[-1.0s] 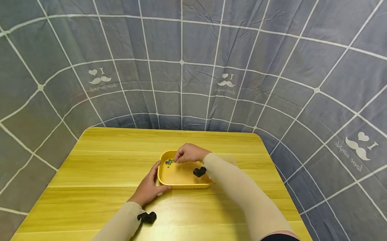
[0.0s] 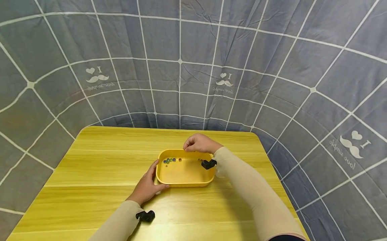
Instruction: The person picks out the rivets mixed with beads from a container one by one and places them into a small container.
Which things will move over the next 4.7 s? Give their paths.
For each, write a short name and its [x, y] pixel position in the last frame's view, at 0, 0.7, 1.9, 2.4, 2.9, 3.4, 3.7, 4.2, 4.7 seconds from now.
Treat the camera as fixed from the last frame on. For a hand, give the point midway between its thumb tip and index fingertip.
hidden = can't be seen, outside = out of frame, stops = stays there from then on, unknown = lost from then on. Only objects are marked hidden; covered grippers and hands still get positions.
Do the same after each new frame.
small metal rivet: [184, 150] [196, 147] [214, 145] [217, 150] [222, 153] [223, 155] [225, 155] [225, 156] hidden
right hand: [182, 150] [194, 148] [212, 146] [216, 150] [220, 153] [222, 155] stops

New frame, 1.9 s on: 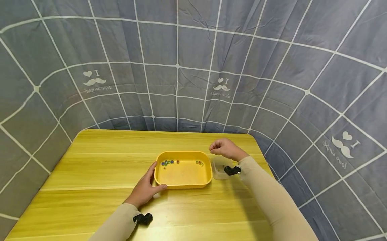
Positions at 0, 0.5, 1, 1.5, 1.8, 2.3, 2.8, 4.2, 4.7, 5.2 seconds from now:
small metal rivet: [210, 151] [213, 156] [217, 159] [219, 161] [221, 161] [221, 162] hidden hidden hidden hidden
right hand: [208, 152] [211, 155] [215, 159] [217, 161] [218, 161] [219, 162] [219, 162] [185, 157] [168, 158] [162, 161]

